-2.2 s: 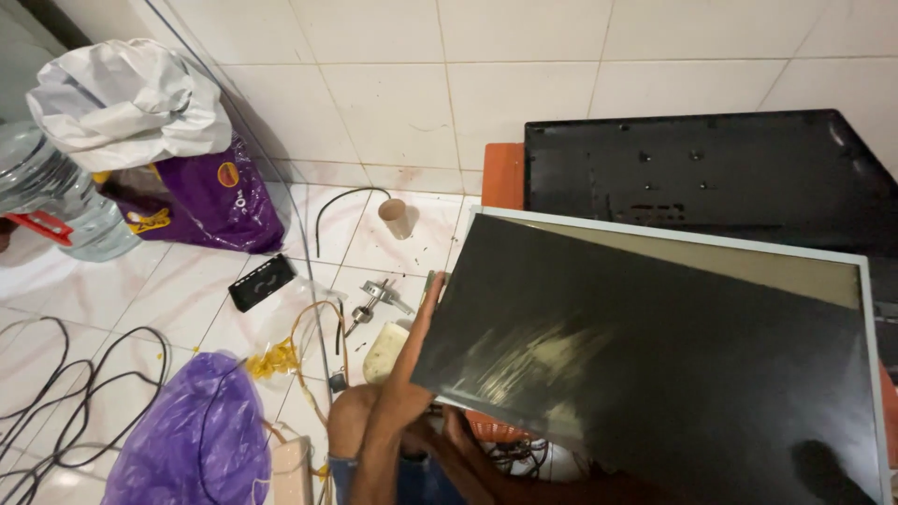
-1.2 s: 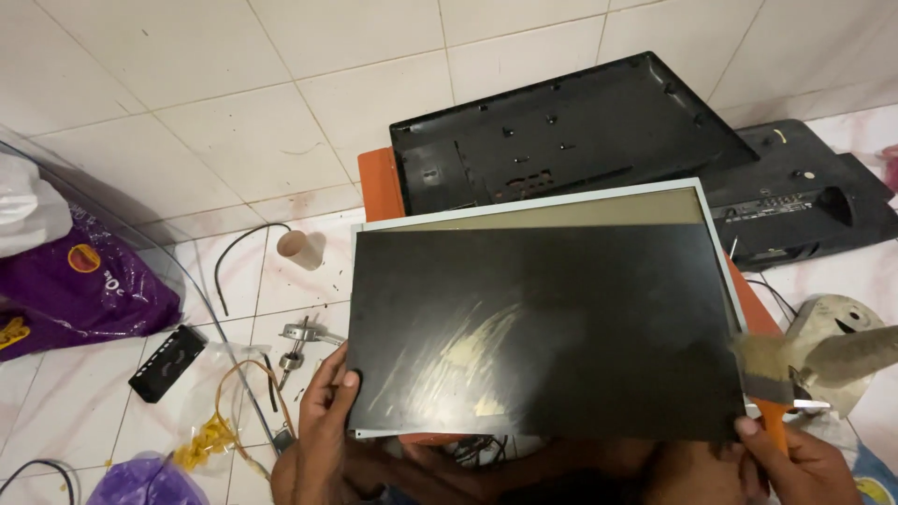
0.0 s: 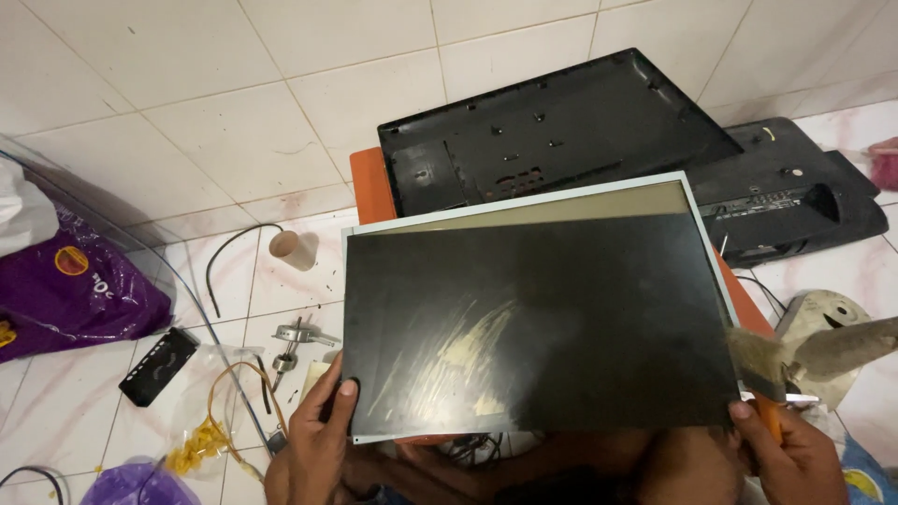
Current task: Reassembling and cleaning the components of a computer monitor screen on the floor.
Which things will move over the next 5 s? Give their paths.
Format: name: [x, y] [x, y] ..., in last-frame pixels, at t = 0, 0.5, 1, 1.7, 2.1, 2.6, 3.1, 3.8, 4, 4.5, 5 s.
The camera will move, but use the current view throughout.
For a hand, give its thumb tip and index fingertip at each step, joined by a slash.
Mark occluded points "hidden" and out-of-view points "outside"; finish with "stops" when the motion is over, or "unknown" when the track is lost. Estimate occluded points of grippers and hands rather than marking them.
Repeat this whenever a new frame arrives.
dark LCD screen panel: [536, 325] [553, 323] [540, 322] [530, 321] [531, 313] [533, 305] [531, 306] [530, 304] [532, 302] [534, 304] [517, 303]
orange-handled paintbrush: [765, 393] [781, 401] [769, 391] [755, 380] [765, 383] [775, 374] [769, 363] [766, 356] stops
left hand: [350, 387]/[344, 360] [530, 242]/[521, 190] [617, 186]/[599, 184] [620, 199]/[605, 190] [628, 213]/[603, 194] [630, 222]/[610, 200] [628, 223]/[611, 191] [625, 215]/[602, 196] [625, 214]/[601, 191] [626, 212]/[604, 192] [624, 201]/[596, 188]
right hand: [742, 407]/[730, 432] [693, 414]/[755, 423] [715, 395]/[715, 368] [723, 406]/[710, 402] [730, 396]/[718, 413] [726, 387]/[728, 401] [725, 381]/[731, 394] [723, 369]/[718, 381] [728, 374]/[727, 393] [712, 374]/[717, 381] [743, 375]/[727, 384]

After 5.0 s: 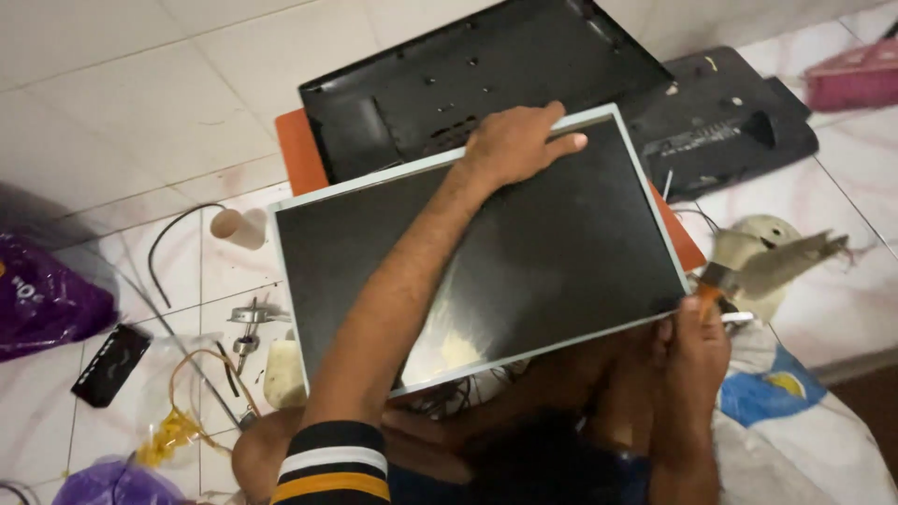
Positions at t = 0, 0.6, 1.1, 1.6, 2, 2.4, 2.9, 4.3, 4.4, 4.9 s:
dark LCD screen panel: [477, 258] [477, 254] [478, 255] [480, 253] [481, 252] [484, 252] [482, 247] [487, 243] stops
orange-handled paintbrush: [713, 285] [864, 337] [693, 390] [677, 394] [674, 395] [671, 397] [663, 394] [655, 393] [655, 392] [605, 425]
right hand: [697, 303]/[682, 313] [862, 397]/outside [684, 358]/[660, 364] [668, 374]/[651, 381] [663, 371]/[646, 389] [657, 374]/[648, 401] [646, 365]/[633, 382] [636, 361]/[623, 360] [636, 362]/[623, 355] [581, 393]/[572, 390]

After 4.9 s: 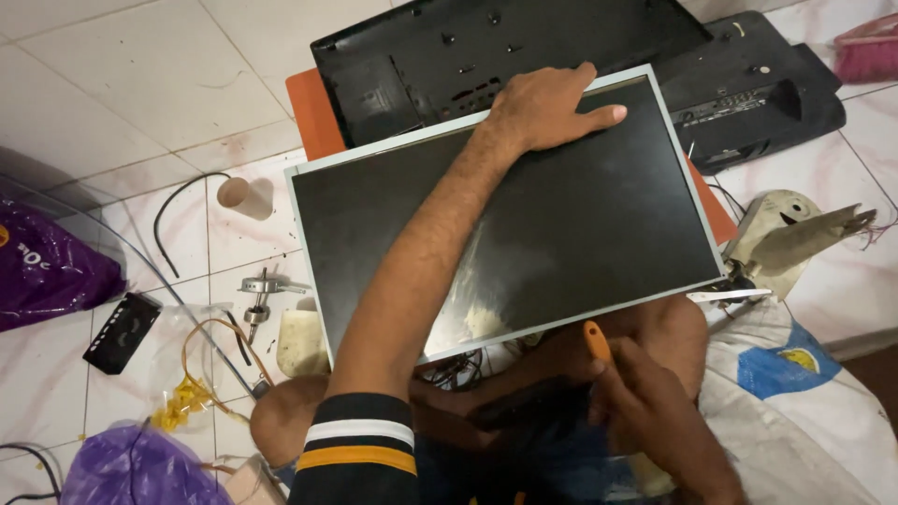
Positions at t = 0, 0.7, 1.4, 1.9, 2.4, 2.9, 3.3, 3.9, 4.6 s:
dark LCD screen panel: [505, 217] [496, 241] [450, 257] [487, 234] [493, 229] [493, 226] [503, 223] [507, 227] [506, 236]
orange-handled paintbrush: [620, 400] [554, 387] [463, 435] [518, 412] [683, 382] [820, 390] [817, 402] [811, 386] [793, 385]
left hand: [615, 115]/[578, 93] [443, 145]/[424, 87] [323, 397]/[288, 338] [342, 378]/[335, 353] [344, 376]/[333, 352] [469, 369]/[410, 296] [509, 345]/[484, 274] [496, 349]/[487, 277] [491, 355]/[487, 283]
right hand: [597, 368]/[587, 364] [559, 410]/[544, 352] [464, 447]/[443, 417] [523, 420]/[497, 381] [653, 404]/[637, 339] [805, 340]/[762, 320] [797, 342]/[761, 326] [801, 332]/[747, 305] [769, 328]/[726, 302]

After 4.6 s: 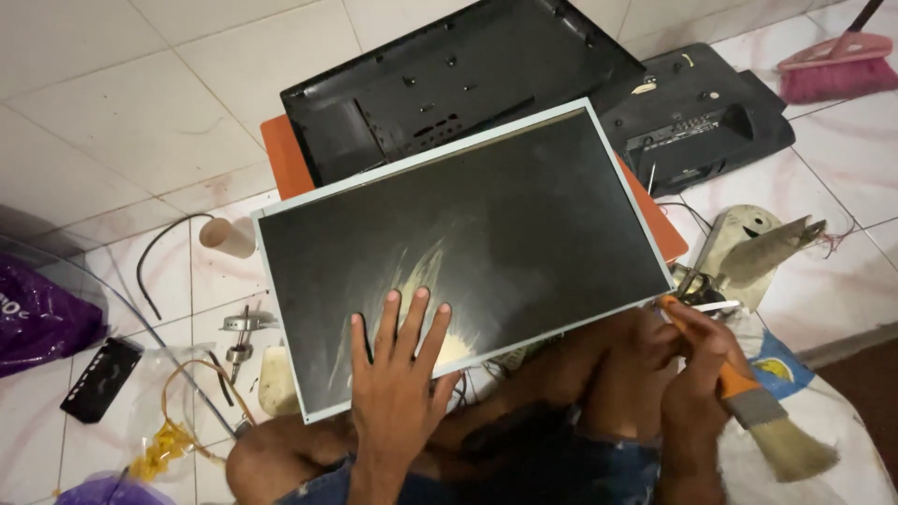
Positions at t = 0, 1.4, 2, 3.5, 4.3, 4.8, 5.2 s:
dark LCD screen panel: [460, 261] [456, 254] [462, 252] [498, 242] [489, 249] [482, 256] [482, 251]
orange-handled paintbrush: [741, 389] [784, 384] [747, 362] [714, 314] [711, 313] [703, 299] [699, 313]
left hand: [458, 378]/[446, 307] [475, 365]/[446, 302] [478, 363]/[448, 301] [590, 128]/[535, 128] [590, 151]/[528, 130] [559, 121]/[531, 129] [550, 174]/[542, 137]
right hand: [715, 334]/[675, 312] [741, 315]/[707, 302] [697, 290]/[662, 283] [717, 244]/[701, 219] [712, 258]/[699, 236] [709, 270]/[693, 232] [698, 260]/[693, 236]

